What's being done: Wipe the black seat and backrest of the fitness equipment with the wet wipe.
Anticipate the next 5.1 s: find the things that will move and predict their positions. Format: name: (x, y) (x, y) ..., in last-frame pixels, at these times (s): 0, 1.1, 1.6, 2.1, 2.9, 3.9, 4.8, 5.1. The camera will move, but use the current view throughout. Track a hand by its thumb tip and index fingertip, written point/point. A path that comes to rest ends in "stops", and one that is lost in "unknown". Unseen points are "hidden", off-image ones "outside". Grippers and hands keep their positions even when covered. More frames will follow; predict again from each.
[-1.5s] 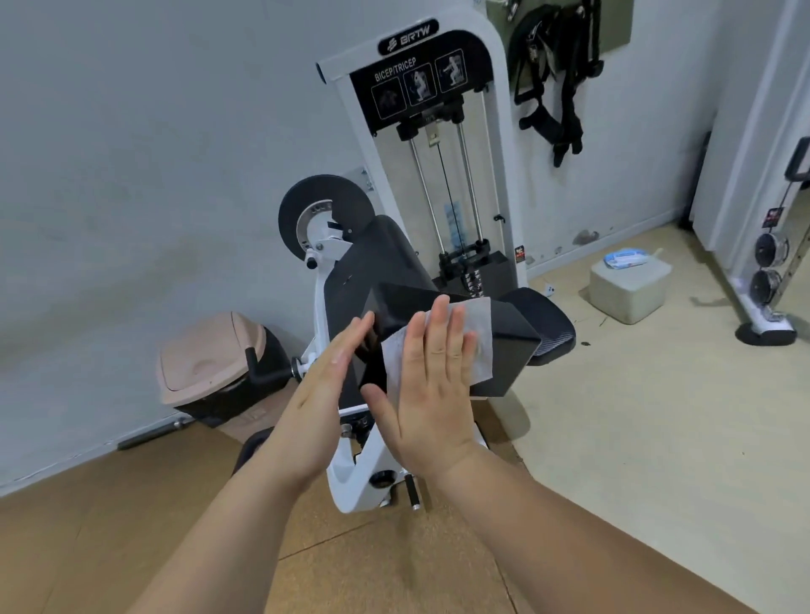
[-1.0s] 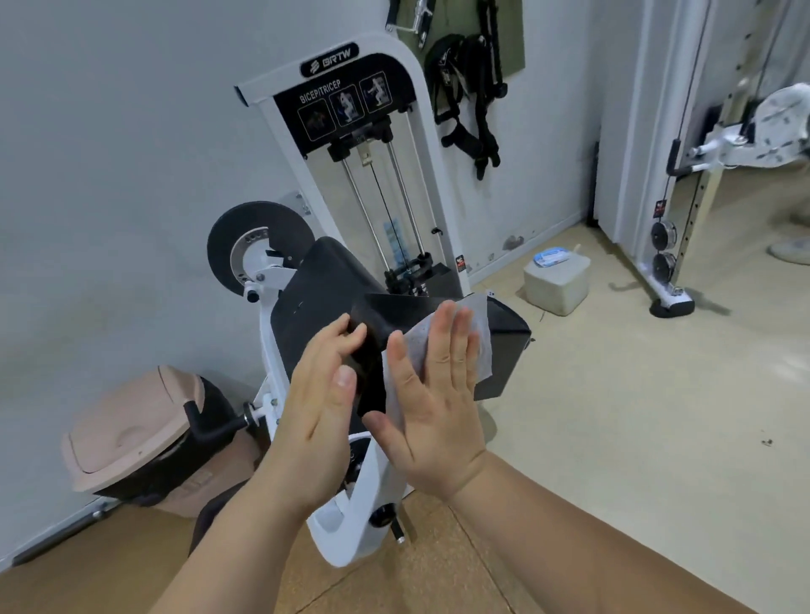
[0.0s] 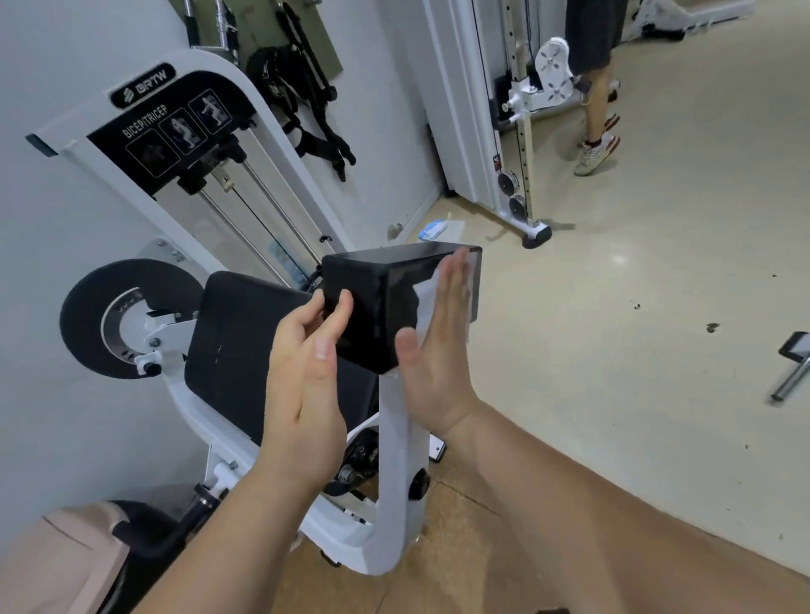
white wet wipe: (440, 299) (378, 256) (361, 264) (381, 308) (365, 305) (404, 431) (408, 449) (402, 410)
left hand: (317, 334)/(345, 289) (287, 352)/(314, 312) (243, 364)/(295, 325) (247, 376)/(314, 340) (300, 382)/(332, 344) (358, 480)/(345, 418) (338, 500)/(344, 434) (327, 495)/(345, 432)
right hand: (404, 312)/(448, 260) (327, 374)/(339, 271) (308, 362)/(312, 270) (345, 362)/(333, 297) (365, 393)/(339, 323) (395, 506)/(376, 442) (379, 508)/(381, 435) (381, 473)/(383, 403)

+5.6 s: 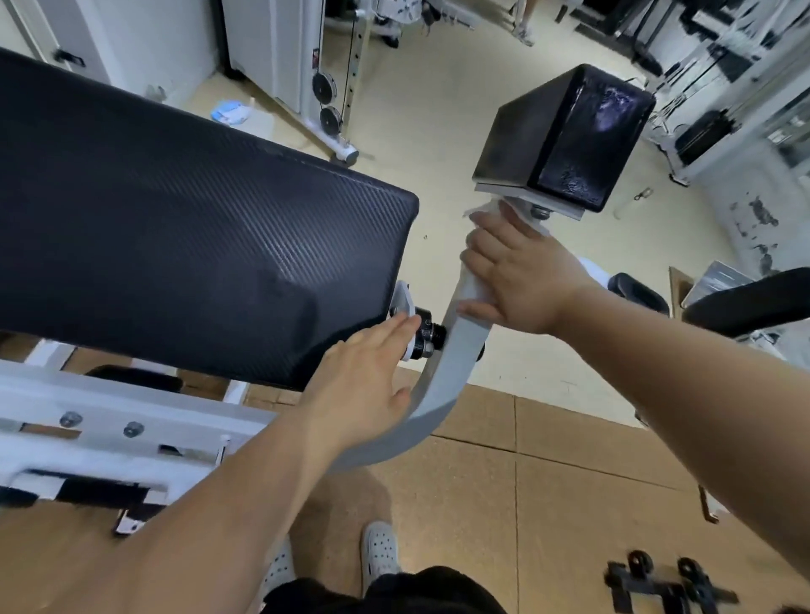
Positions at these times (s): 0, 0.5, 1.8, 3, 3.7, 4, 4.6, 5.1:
white wet wipe: (496, 218) (487, 209) (468, 325) (381, 417) (377, 419) (385, 421) (378, 427) (320, 424)
left hand: (408, 380)/(416, 306) (415, 378)/(416, 306) (406, 369)/(415, 310) (303, 478)/(295, 419) (235, 496)/(265, 419) (244, 486)/(265, 418) (240, 474)/(262, 419) (179, 466)/(217, 409)
right hand: (459, 300)/(482, 254) (453, 290)/(476, 261) (430, 412)/(445, 332) (376, 506)/(375, 431) (323, 482)/(358, 421) (314, 490)/(356, 422) (290, 469)/(349, 419) (226, 457)/(300, 414)

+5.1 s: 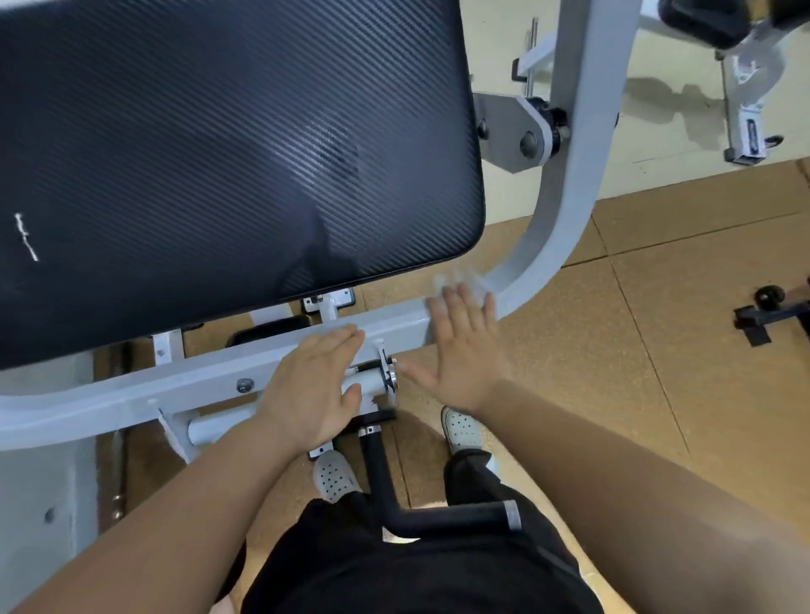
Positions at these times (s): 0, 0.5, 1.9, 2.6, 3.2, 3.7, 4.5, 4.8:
white wet wipe: (461, 290) (465, 287) (503, 154) (486, 280) (362, 323) (343, 334) (439, 311) (380, 323)
left hand: (360, 380)/(358, 321) (337, 377)/(345, 324) (429, 259)/(409, 179) (402, 266)/(400, 199) (275, 409)/(254, 345) (262, 418)/(256, 341) (252, 421)/(257, 344) (252, 418)/(257, 346)
right hand: (396, 355)/(431, 293) (404, 348)/(435, 290) (524, 252)/(517, 160) (494, 340)/(486, 281) (348, 389)/(350, 322) (272, 389)/(317, 324) (367, 357)/(413, 298) (286, 366)/(345, 309)

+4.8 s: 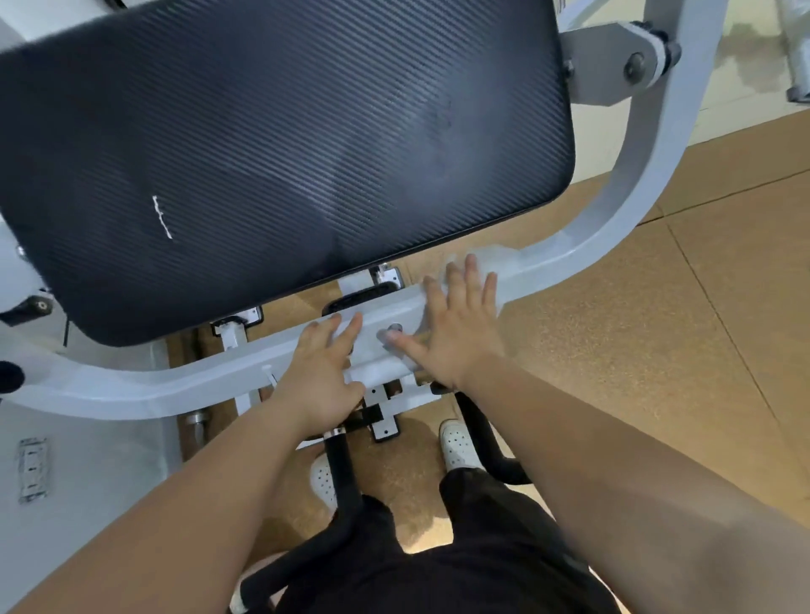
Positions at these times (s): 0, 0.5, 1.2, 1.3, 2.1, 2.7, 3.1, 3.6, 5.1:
white wet wipe: (472, 279) (439, 300) (371, 326) (334, 346) (351, 313) (331, 354) (337, 316) (300, 325) (211, 366)
left hand: (358, 378)/(354, 312) (265, 402)/(275, 340) (261, 398)/(273, 339) (254, 402)/(262, 342) (172, 439)/(178, 371) (170, 444)/(180, 372) (167, 433)/(182, 368) (165, 423)/(180, 367) (5, 460)/(30, 393)
right hand: (389, 324)/(432, 271) (368, 308)/(446, 294) (290, 371)/(351, 320) (257, 400)/(309, 342) (281, 365)/(338, 311) (252, 350)/(334, 351) (264, 337)/(337, 304) (252, 377)/(292, 322) (144, 390)/(223, 355)

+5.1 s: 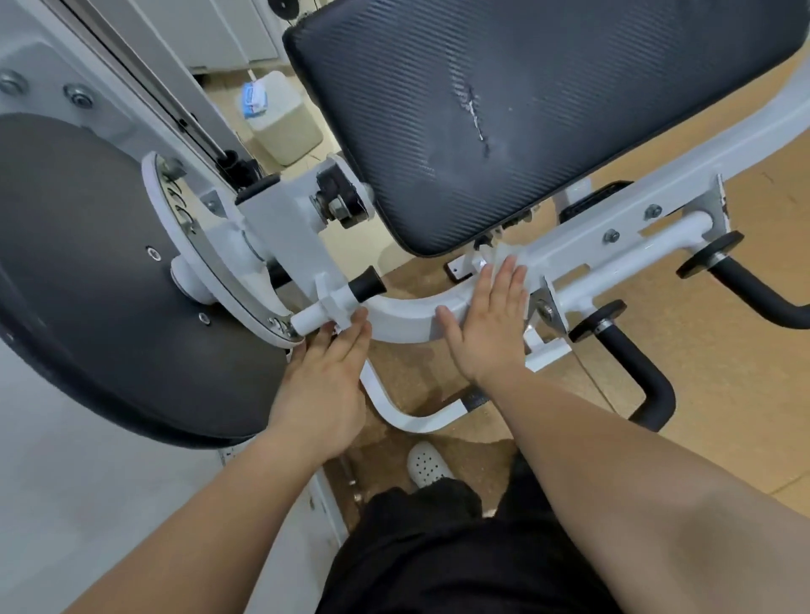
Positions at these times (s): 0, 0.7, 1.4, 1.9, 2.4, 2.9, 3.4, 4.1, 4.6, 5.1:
white wet wipe: (500, 271) (442, 312) (399, 310) (473, 280) (363, 242) (355, 255) (372, 279) (406, 269) (272, 198) (258, 170)
left hand: (353, 379)/(363, 314) (342, 388)/(350, 325) (353, 392)/(366, 345) (345, 363)/(338, 302) (309, 332)/(285, 272) (333, 327)/(321, 242) (326, 333)/(313, 254) (320, 315)/(270, 264) (196, 259)/(158, 205) (167, 260)/(148, 220)
right hand: (446, 303)/(493, 268) (376, 366)/(423, 316) (379, 373)/(398, 308) (441, 357)/(462, 292) (363, 288)/(359, 252) (358, 376)/(340, 255) (397, 391)/(362, 280) (438, 284)/(407, 257) (281, 323)/(270, 235) (260, 263)/(236, 184)

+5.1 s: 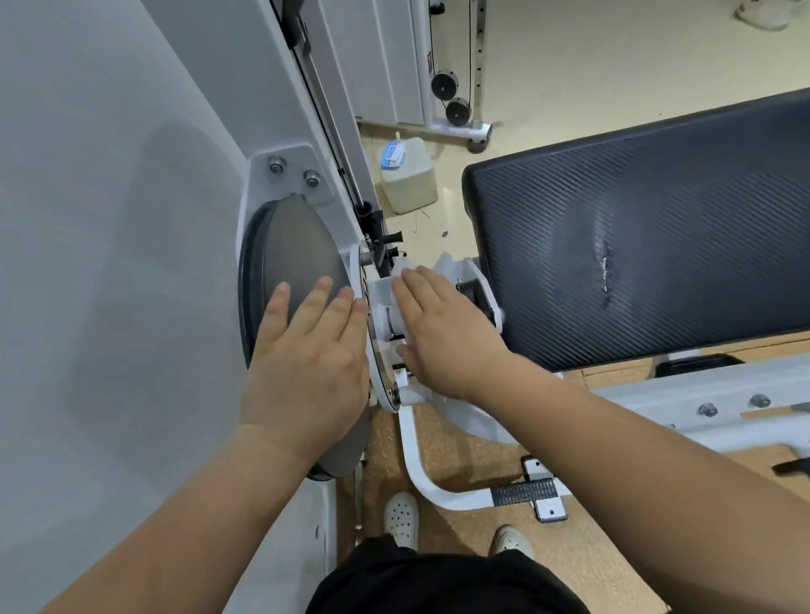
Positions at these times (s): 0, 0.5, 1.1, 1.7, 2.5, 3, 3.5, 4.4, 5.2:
white wet wipe: (420, 272) (401, 278) (384, 316) (392, 321) (385, 324) (367, 305) (352, 273) (382, 402) (235, 303)
left hand: (350, 335)/(345, 299) (351, 326)/(349, 302) (356, 338)/(349, 298) (357, 340)/(354, 305) (348, 341)/(343, 307) (321, 334)/(314, 299) (283, 329)/(259, 296) (291, 345)/(247, 298) (209, 325)/(220, 291)
right hand: (396, 342)/(400, 277) (395, 309)/(385, 281) (365, 366)/(378, 313) (363, 334)/(375, 313) (350, 407)/(370, 323) (359, 416)/(348, 337) (361, 386)/(344, 306) (410, 489)/(379, 409) (276, 384)/(244, 294)

